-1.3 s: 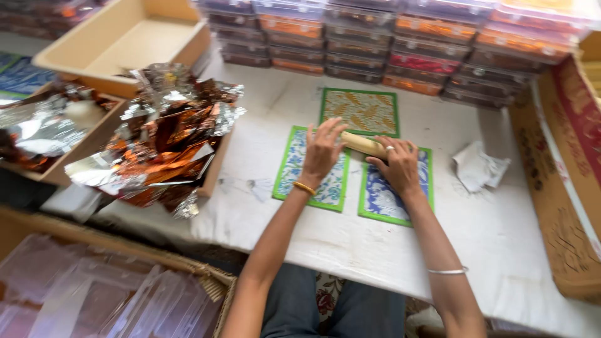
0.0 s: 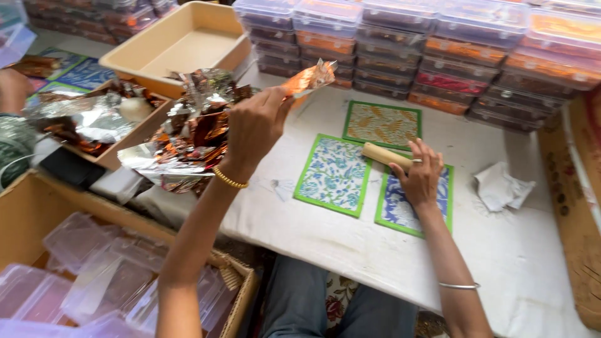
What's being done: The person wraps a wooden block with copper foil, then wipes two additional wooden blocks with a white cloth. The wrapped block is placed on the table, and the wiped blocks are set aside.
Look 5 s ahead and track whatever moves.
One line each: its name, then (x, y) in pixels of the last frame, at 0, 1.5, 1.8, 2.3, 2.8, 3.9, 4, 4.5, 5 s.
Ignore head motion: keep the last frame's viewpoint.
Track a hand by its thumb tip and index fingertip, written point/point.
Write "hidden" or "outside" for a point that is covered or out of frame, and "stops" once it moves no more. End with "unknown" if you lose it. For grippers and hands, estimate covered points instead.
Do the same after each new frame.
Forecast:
rounded wooden block: (389, 157) hidden hidden (404, 165) (422, 151) (401, 155) (395, 152) (406, 153) (389, 155)
copper and silver foil sheet: (308, 81) (399, 175) (395, 150) (359, 132) (345, 128) (380, 178) (389, 168) (393, 185) (388, 184)
left hand: (292, 100)/(282, 98) (377, 166)/(377, 161) (361, 158)/(358, 156) (339, 141)/(334, 143) (337, 156)/(316, 131) (359, 190)/(367, 140) (378, 173)/(380, 162) (392, 198)/(393, 186) (385, 185)/(404, 172)
right hand: (389, 164)/(411, 142) (422, 176)/(417, 180) (444, 149)/(450, 146) (402, 175)/(415, 151) (425, 168)/(436, 149) (408, 170)/(413, 155) (421, 170)/(420, 170) (412, 169)/(417, 152) (404, 171)/(405, 154)

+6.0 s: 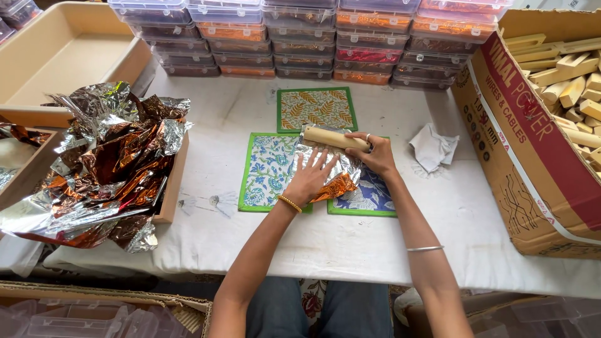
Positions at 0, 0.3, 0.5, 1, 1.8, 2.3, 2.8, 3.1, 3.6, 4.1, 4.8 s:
copper and silver foil sheet: (331, 169) (332, 170) (331, 170) (332, 150) (329, 170) (333, 145) (330, 162) (332, 156) stops
left hand: (320, 171)/(337, 154) (328, 170)/(339, 156) (334, 160)/(329, 154) (317, 134)/(312, 125) (317, 143)/(316, 120) (319, 146)/(318, 130) (313, 147)/(316, 137) (319, 139)/(313, 136) (320, 149)/(313, 124) (314, 152)/(315, 136) (317, 152)/(319, 134)
right hand: (347, 150)/(347, 134) (344, 148)/(346, 130) (345, 147)/(346, 130) (344, 150)/(345, 133) (348, 149)/(360, 125) (355, 151)/(357, 134) (347, 149)/(354, 141) (347, 148)/(353, 143) (356, 149)/(351, 145) (357, 146)/(347, 136) (341, 153)/(349, 138)

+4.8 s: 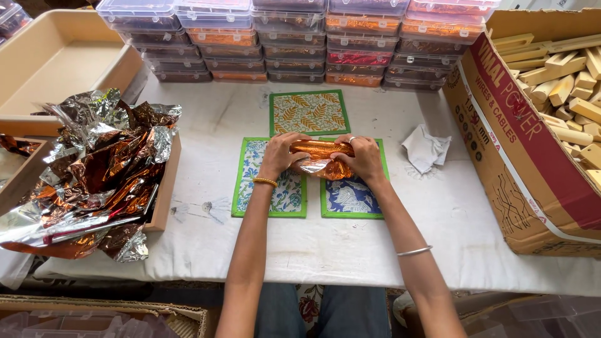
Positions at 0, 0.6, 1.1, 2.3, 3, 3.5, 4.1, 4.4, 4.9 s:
left hand: (307, 156)/(308, 138) (310, 157)/(308, 143) (313, 155)/(307, 143) (316, 162)/(312, 144) (313, 162)/(311, 139) (313, 162)/(306, 145) (313, 163)/(308, 148) (315, 160)/(311, 148) (317, 163)/(316, 147)

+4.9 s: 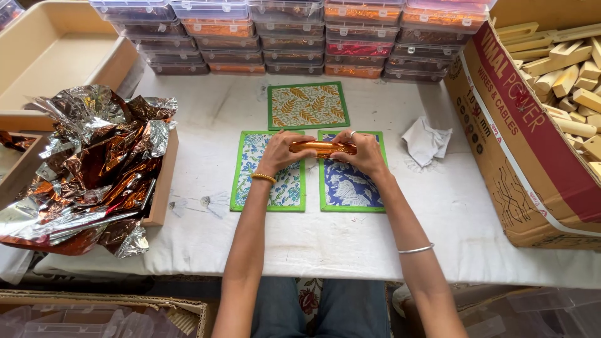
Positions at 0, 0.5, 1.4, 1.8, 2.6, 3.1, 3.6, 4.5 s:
rounded wooden block: (323, 148) (325, 148) (396, 114) (405, 114) (411, 122) stops
copper and silver foil sheet: (323, 148) (325, 148) (396, 114) (405, 114) (411, 122) stops
left hand: (315, 157)/(314, 141) (314, 156)/(313, 140) (318, 158)/(311, 122) (318, 157)/(312, 131) (320, 155)/(315, 139) (316, 155)/(311, 138) (318, 158)/(313, 139) (321, 158)/(317, 141)
right hand: (332, 155)/(336, 140) (335, 158)/(334, 147) (398, 131)/(406, 122) (398, 131)/(412, 120) (571, 48)/(590, 27) (597, 135)/(584, 122) outside outside

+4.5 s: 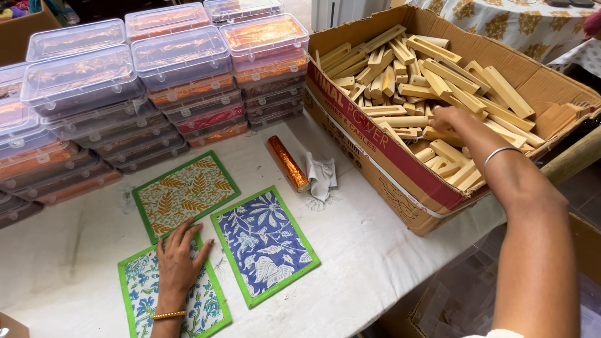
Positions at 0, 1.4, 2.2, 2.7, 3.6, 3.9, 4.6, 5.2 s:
grooved wooden block: hidden (202, 143) (165, 233) (181, 229) (188, 232) (190, 229) (201, 236) (205, 235)
grooved wooden block: hidden (238, 159) (200, 225) (205, 225) (205, 225) (241, 191) stops
white cloth: (321, 177) (321, 177) (321, 177) (300, 170) (200, 244) (231, 197) (196, 238) (204, 232)
left hand: (211, 243)/(199, 226) (193, 233)/(206, 225) (192, 241)/(178, 228) (187, 244)/(170, 226) (185, 250)/(170, 235) (183, 249)/(168, 235) (197, 253)/(186, 236) (199, 251)/(191, 235)
right hand: (428, 124)/(436, 120) (241, 149)/(238, 144) (228, 219)/(230, 196) (295, 167)/(306, 167) (210, 243)/(207, 240) (244, 201)/(240, 191) (203, 253)/(187, 250) (206, 246)/(192, 248)

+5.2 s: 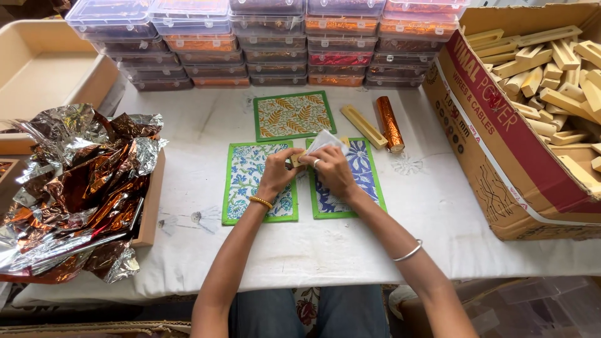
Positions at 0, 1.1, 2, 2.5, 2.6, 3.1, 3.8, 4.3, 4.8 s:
white cloth: (324, 145) (343, 130) (340, 130) (338, 130) (341, 128) (323, 136) (330, 134) (311, 144) (339, 134)
right hand: (313, 162)/(302, 158) (343, 147)/(334, 143) (340, 146)/(333, 144) (341, 147)/(332, 145) (343, 143)/(336, 142) (325, 155)/(319, 150) (335, 148)/(325, 147) (312, 164)/(300, 158) (335, 148)/(328, 145)

